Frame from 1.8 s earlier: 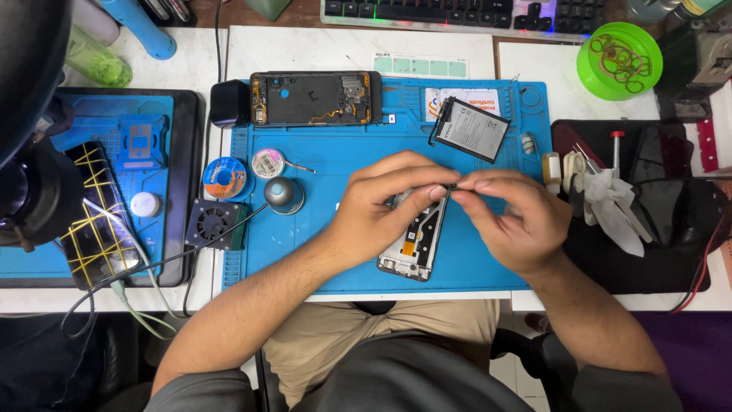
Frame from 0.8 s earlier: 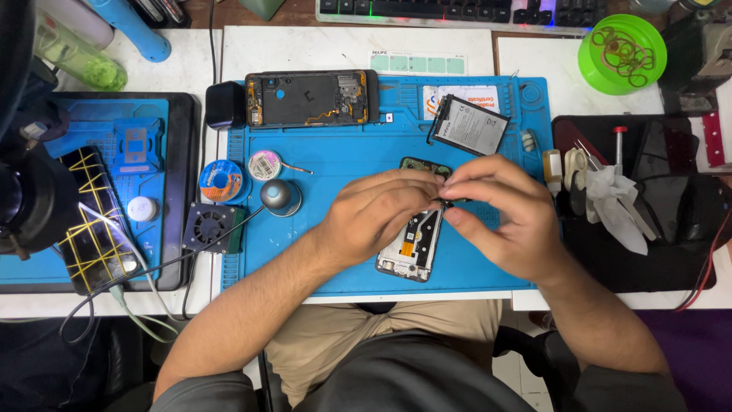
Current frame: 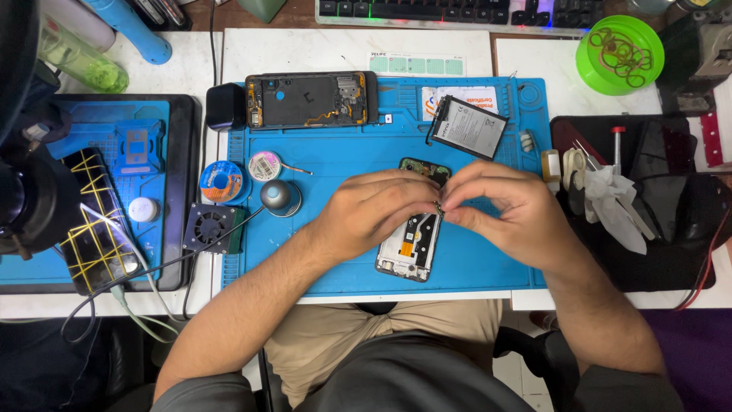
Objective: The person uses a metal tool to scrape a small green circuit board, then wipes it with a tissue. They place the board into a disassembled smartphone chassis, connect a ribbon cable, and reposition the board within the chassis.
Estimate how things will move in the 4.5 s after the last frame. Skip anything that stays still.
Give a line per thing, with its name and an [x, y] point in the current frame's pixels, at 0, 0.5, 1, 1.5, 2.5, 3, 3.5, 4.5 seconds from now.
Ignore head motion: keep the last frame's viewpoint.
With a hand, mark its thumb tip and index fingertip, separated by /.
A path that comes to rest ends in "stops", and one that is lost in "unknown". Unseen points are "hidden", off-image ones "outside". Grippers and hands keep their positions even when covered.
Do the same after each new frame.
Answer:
small green circuit board: [440, 207] [448, 203] [448, 199] [443, 192] [443, 189] [437, 179] [391, 148] [299, 64]
left hand: [431, 214]/[430, 197] [431, 205]/[431, 192] [433, 205]/[430, 191] [433, 200]/[436, 184] [432, 194]/[431, 188] [431, 189]/[427, 186] [382, 134]/[381, 133] [307, 89]/[285, 42]
right hand: [449, 218]/[446, 207] [466, 203]/[473, 180] [462, 198]/[466, 180] [449, 198]/[456, 187] [457, 196]/[458, 179] [454, 182]/[461, 159] [439, 170]/[452, 124] [304, 102]/[290, 103]

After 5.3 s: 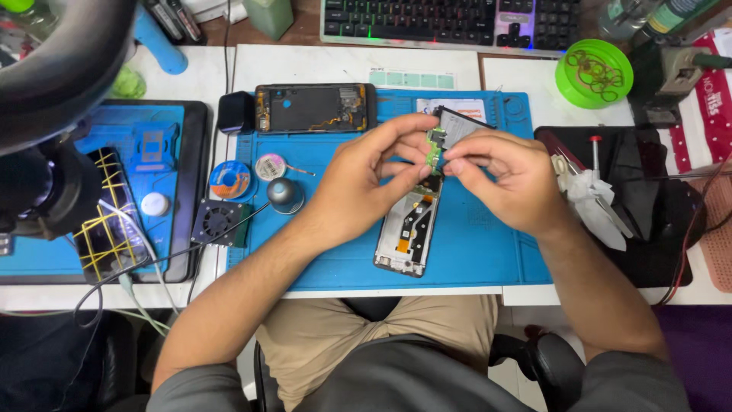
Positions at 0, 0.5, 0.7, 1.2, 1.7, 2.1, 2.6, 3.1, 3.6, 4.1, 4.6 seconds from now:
small green circuit board: [435, 149] [447, 165] [446, 167] [439, 163] [436, 167] [435, 163] [435, 164] stops
left hand: [423, 177]/[435, 124] [439, 190]/[449, 142] [438, 192]/[445, 145] [434, 188]/[433, 144] [434, 193]/[430, 153] [432, 192]/[428, 149] [431, 181]/[426, 147] [432, 184]/[424, 152] [433, 184]/[423, 153] [433, 182]/[428, 157] [430, 179]/[424, 154]
right hand: [458, 167]/[450, 155] [464, 178]/[466, 166] [460, 179]/[465, 167] [452, 180]/[457, 164] [453, 183]/[456, 174] [461, 173]/[463, 165] [450, 177]/[455, 170] [451, 187]/[451, 176] [436, 201]/[450, 173] [443, 185]/[443, 173] [448, 185]/[451, 179]

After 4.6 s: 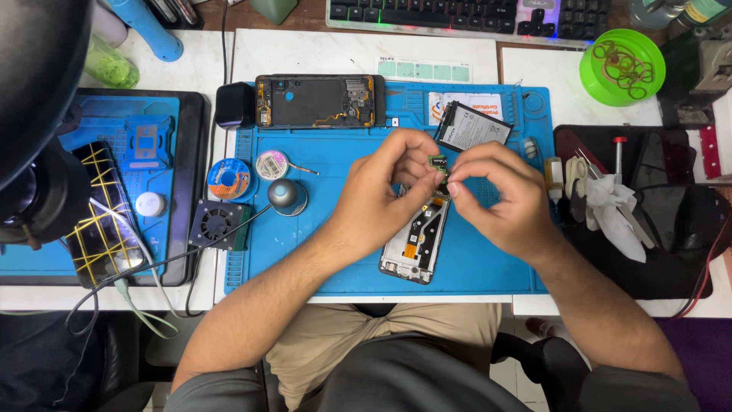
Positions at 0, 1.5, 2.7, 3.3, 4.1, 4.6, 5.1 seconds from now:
small green circuit board: [439, 166] [460, 189] [466, 211] [448, 183] [454, 175] [479, 162] [446, 175]
left hand: [439, 180]/[433, 154] [439, 193]/[433, 182] [439, 222]/[441, 214] [441, 185]/[446, 167] [438, 185]/[442, 173] [417, 194]/[402, 166] [406, 221]/[383, 182]
right hand: [457, 185]/[461, 180] [464, 194]/[478, 178] [472, 210]/[491, 199] [476, 188]/[477, 154] [464, 186]/[465, 166] [483, 176]/[492, 156] [465, 186]/[469, 163]

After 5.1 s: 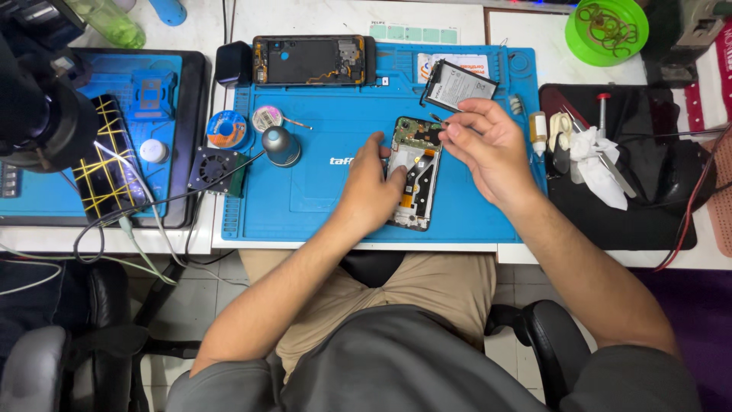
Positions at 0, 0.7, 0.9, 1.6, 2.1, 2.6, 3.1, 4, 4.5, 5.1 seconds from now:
small green circuit board: [439, 120] [451, 119] [458, 119] hidden hidden hidden hidden [429, 136] [426, 142] [416, 120]
disassembled smartphone chassis: [412, 173] [411, 178] [398, 163] [422, 112] [429, 118] [427, 116] [448, 105] [371, 4] [384, 15] [400, 34]
left hand: [401, 170]/[379, 135] [410, 168]/[403, 123] [397, 152]/[383, 103] [416, 104]/[412, 30] [436, 122]/[424, 47] [432, 119]/[423, 49] [436, 134]/[437, 79] [379, 66]/[367, 13] [385, 83]/[375, 18] [404, 106]/[390, 38]
right hand: [457, 130]/[461, 109] [467, 131]/[471, 111] [467, 131]/[478, 108] [444, 120]/[460, 40] [450, 107]/[455, 57] [451, 105]/[453, 68] [475, 89]/[482, 59] [443, 145]/[436, 121] [436, 152]/[437, 131] [432, 127]/[440, 109]

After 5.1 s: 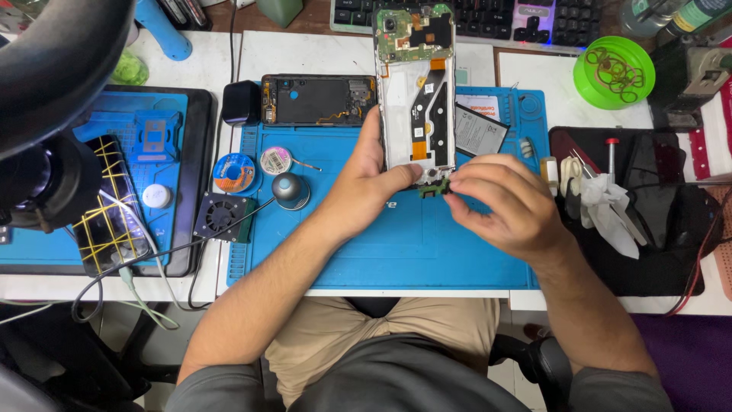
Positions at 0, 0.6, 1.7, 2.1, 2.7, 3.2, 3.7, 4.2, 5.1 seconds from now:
small green circuit board: [433, 189] [438, 181] [441, 185] [441, 186] [447, 192] [450, 190] [449, 191] [448, 193] [457, 188]
disassembled smartphone chassis: [416, 97] [423, 99] [427, 97] [427, 98] [437, 102] [446, 105] [441, 106] [442, 102] [448, 102]
left hand: [419, 170]/[406, 101] [422, 178]/[414, 104] [418, 192]/[411, 101] [422, 190]/[413, 103] [432, 195]/[418, 108] [433, 198]/[413, 113] [436, 204]/[420, 112] [431, 200]/[421, 108] [434, 200]/[429, 112]
right hand: [448, 193]/[458, 182] [453, 188]/[461, 183] [452, 195]/[475, 179] [454, 194]/[469, 180] [465, 195]/[457, 160] [450, 198]/[456, 166] [452, 199]/[457, 165] [473, 195]/[458, 167] [452, 196]/[464, 162]

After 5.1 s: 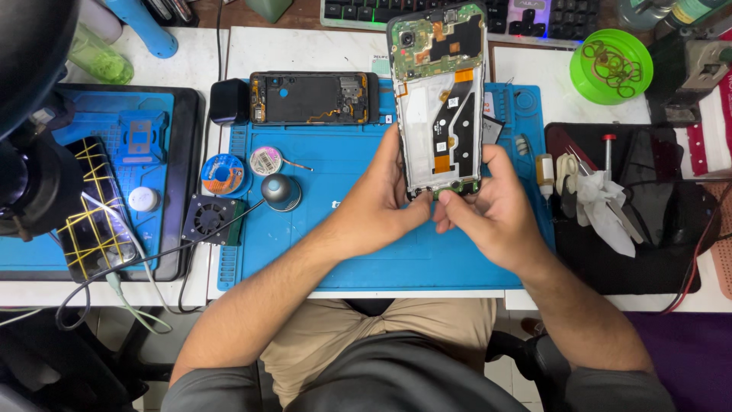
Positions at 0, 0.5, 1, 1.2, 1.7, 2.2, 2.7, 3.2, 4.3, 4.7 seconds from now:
left hand: [427, 201]/[420, 112] [430, 201]/[422, 120] [424, 203]/[421, 114] [428, 202]/[424, 117] [432, 203]/[426, 124] [430, 204]/[423, 117] [434, 203]/[427, 119] [430, 200]/[420, 115] [433, 207]/[440, 150] [428, 203]/[435, 138]
right hand: [446, 197]/[457, 161] [445, 195]/[451, 157] [454, 201]/[451, 163] [450, 200]/[449, 162] [446, 197]/[446, 161] [450, 200]/[444, 170] [449, 202]/[444, 172] [473, 202]/[451, 167] [456, 202]/[455, 155] [452, 202]/[495, 141]

